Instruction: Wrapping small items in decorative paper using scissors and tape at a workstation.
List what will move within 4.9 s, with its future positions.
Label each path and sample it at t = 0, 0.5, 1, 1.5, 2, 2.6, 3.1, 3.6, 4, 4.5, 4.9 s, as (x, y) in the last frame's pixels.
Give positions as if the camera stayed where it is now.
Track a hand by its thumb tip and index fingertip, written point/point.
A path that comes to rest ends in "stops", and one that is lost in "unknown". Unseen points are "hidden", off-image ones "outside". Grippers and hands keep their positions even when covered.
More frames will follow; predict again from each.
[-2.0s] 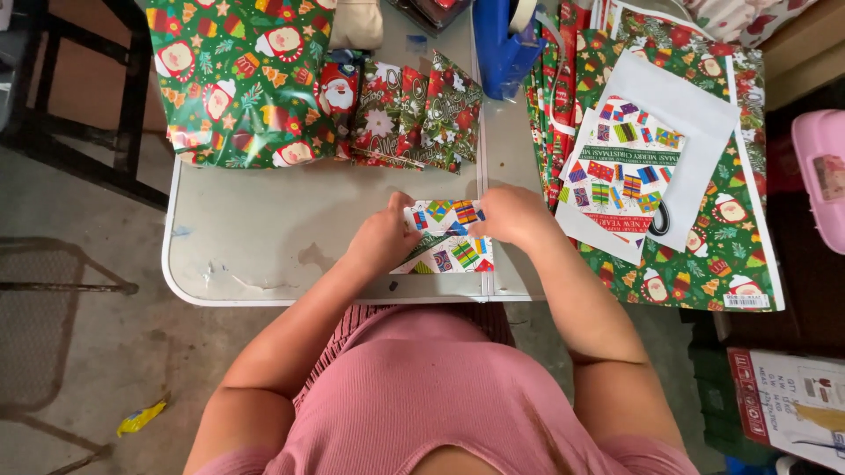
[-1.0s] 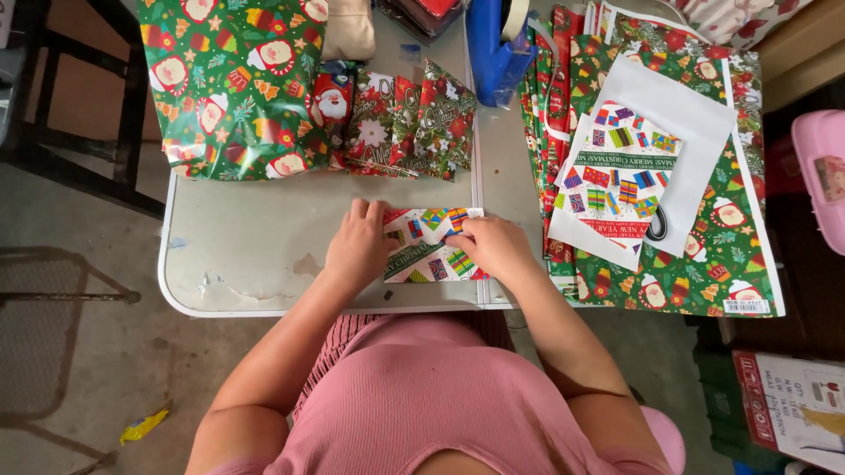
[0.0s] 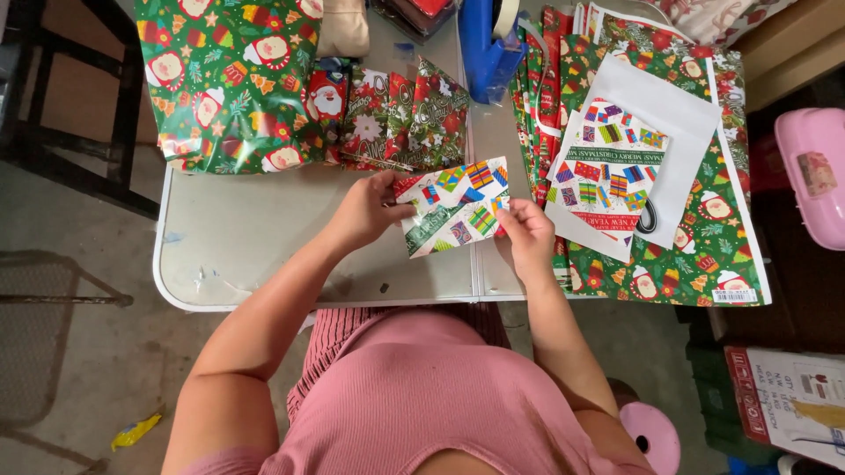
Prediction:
small packet in white gift-print paper: (453, 207) (454, 145) (468, 166) (465, 181) (460, 190) (415, 242) stops
left hand: (415, 215)/(411, 189) (409, 178)/(406, 156) (416, 184)/(421, 171) (420, 189)/(418, 168) (421, 197)/(414, 164) (378, 230)/(376, 200) stops
right hand: (496, 211)/(498, 207) (508, 206)/(502, 201) (506, 204)/(498, 199) (508, 200)/(507, 207) (508, 216)/(502, 228) (533, 30)/(534, 53) (534, 22)/(532, 32) (496, 34)/(519, 30) (514, 24)/(516, 19) (507, 60)/(509, 66) (506, 65)/(513, 73)

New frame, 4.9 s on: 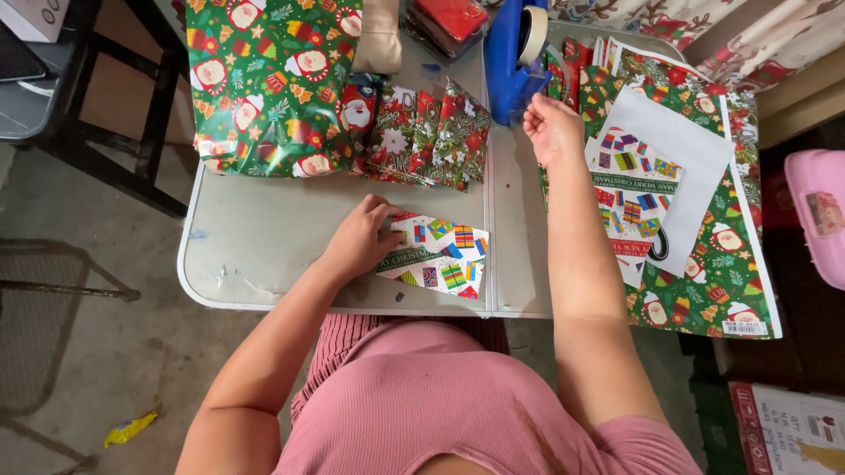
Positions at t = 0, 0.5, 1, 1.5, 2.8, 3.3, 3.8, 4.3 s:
small packet in white gift-print paper: (433, 255) (433, 254) (433, 255) (436, 258) (438, 252) (436, 252) (440, 252) (440, 273)
strip of clear tape: (537, 87) (530, 89) (516, 102) hidden (459, 254) hidden hidden hidden
left hand: (401, 241)/(400, 215) (400, 239)/(399, 215) (397, 237)/(398, 213) (423, 229)/(417, 206) (454, 282)/(452, 252) (451, 278)/(451, 263) (459, 278)/(458, 226) (457, 269)/(457, 239)
right hand: (532, 89)/(538, 97) (528, 87)/(527, 99) (518, 101)/(514, 106) (503, 193)/(505, 194) (467, 260)/(474, 265) (462, 262)/(491, 269) (507, 252)/(511, 267) (516, 257)/(515, 257)

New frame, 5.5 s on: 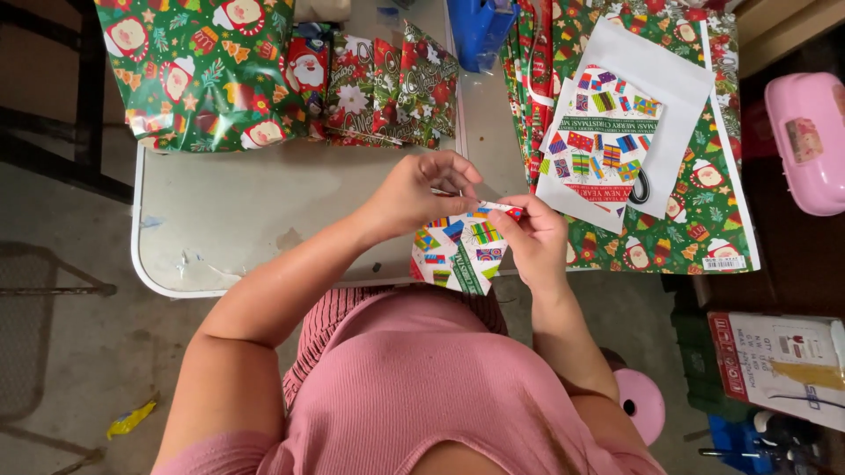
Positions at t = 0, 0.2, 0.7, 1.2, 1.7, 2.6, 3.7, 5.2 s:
small packet in white gift-print paper: (461, 247) (459, 244) (452, 246) (439, 259) (436, 255) (435, 249) (450, 179) (426, 205)
left hand: (476, 214)/(475, 182) (476, 212)/(474, 189) (464, 208)/(467, 205) (458, 217)/(456, 217) (445, 211)/(442, 193) (448, 212)/(435, 195) (417, 177)/(421, 164) (405, 252)/(406, 249)
right hand: (490, 214)/(495, 208) (486, 214)/(492, 208) (485, 216)/(491, 201) (471, 231)/(477, 222) (466, 231)/(471, 227) (468, 216)/(472, 211) (502, 178)/(504, 166) (451, 257)/(450, 252)

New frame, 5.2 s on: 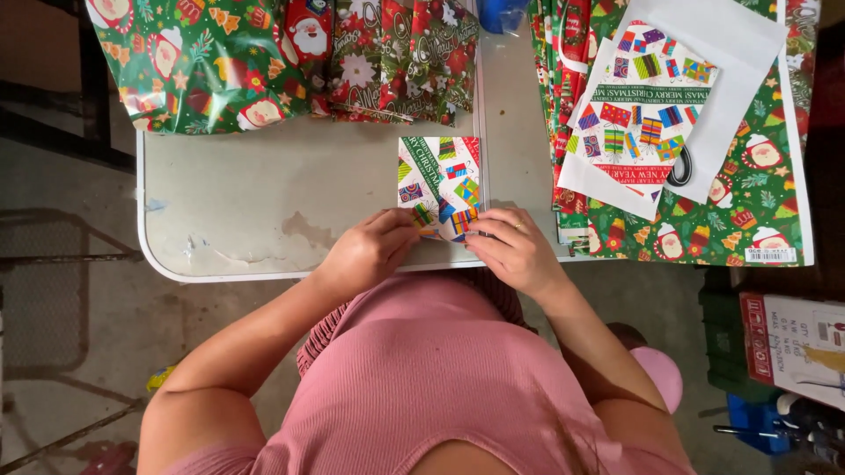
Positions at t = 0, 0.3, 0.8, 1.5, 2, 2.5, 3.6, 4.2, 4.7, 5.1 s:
strip of clear tape: hidden hidden hidden hidden hidden hidden hidden hidden outside (526, 1)
left hand: (416, 239)/(417, 235) (428, 239)/(429, 239) (438, 240)/(429, 238) (438, 237)/(427, 234) (436, 231)/(424, 228) (436, 234)/(422, 230) (422, 237)/(405, 226) (406, 234)/(415, 239) (395, 241)/(433, 226) (405, 233)/(421, 232)
right hand: (465, 245)/(465, 240) (465, 240)/(465, 237) (465, 240)/(468, 239) (465, 233)/(476, 233) (466, 229)/(480, 231) (467, 230)/(481, 232) (450, 235)/(470, 242) (482, 228)/(490, 221) outside (524, 21)/(525, 37)

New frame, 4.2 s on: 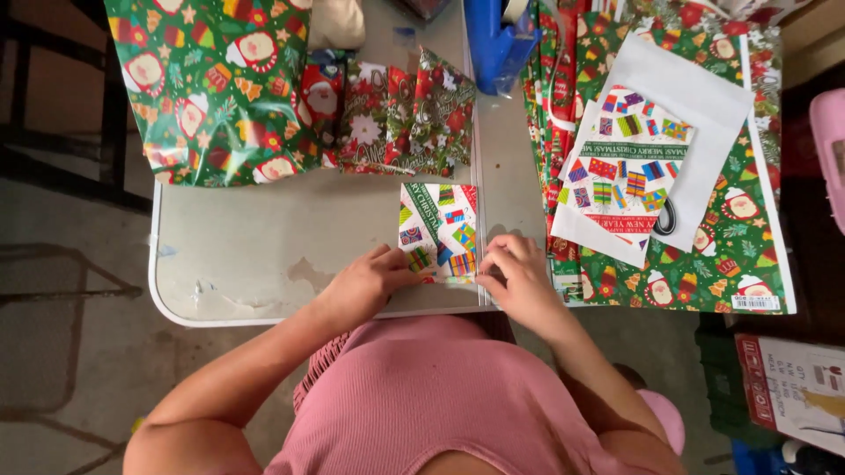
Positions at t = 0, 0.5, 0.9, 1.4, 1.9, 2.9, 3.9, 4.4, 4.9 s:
strip of clear tape: hidden (516, 18) (517, 73) (520, 75) (492, 137) (431, 274) (439, 271) hidden hidden
left hand: (409, 279)/(417, 284) (398, 285)/(434, 271) (408, 277)/(423, 276) (415, 281)/(422, 275) (421, 278)/(424, 277) (428, 287)/(423, 280) (431, 269)/(411, 282) (429, 269)/(416, 278) (427, 268)/(420, 269)
right hand: (480, 273)/(488, 266) (516, 1)/(520, 19) (515, 90)/(517, 103) (520, 100)/(518, 108) (500, 192)/(497, 197) (436, 277)/(467, 276) (446, 269)/(460, 272) (443, 268)/(462, 270) (435, 269)/(468, 270)

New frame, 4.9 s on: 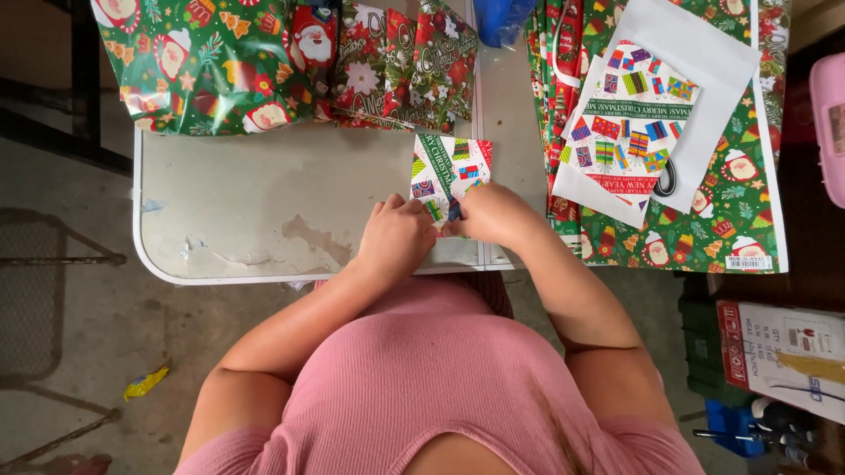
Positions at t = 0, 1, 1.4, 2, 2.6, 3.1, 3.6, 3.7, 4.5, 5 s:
small packet in white gift-print paper: (450, 183) (449, 182) (451, 185) (452, 186) (467, 188) (469, 186) (469, 191) (482, 171) (514, 114) (522, 160)
left hand: (429, 230)/(422, 232) (431, 226)/(416, 232) (420, 227)/(390, 237) (434, 199)/(405, 158) (452, 217)/(430, 164) (438, 219)/(424, 158) (461, 207)/(442, 170) (473, 209)/(451, 146) (480, 175)/(468, 166) (467, 153)/(461, 146)
right hand: (439, 230)/(471, 232) (446, 234)/(455, 223) (447, 238)/(459, 226) (472, 203)/(483, 198) (468, 209)/(504, 164) (454, 225)/(494, 161) (482, 218)/(536, 157) (489, 210)/(532, 157) (538, 177)/(525, 184) (532, 189)/(545, 169)

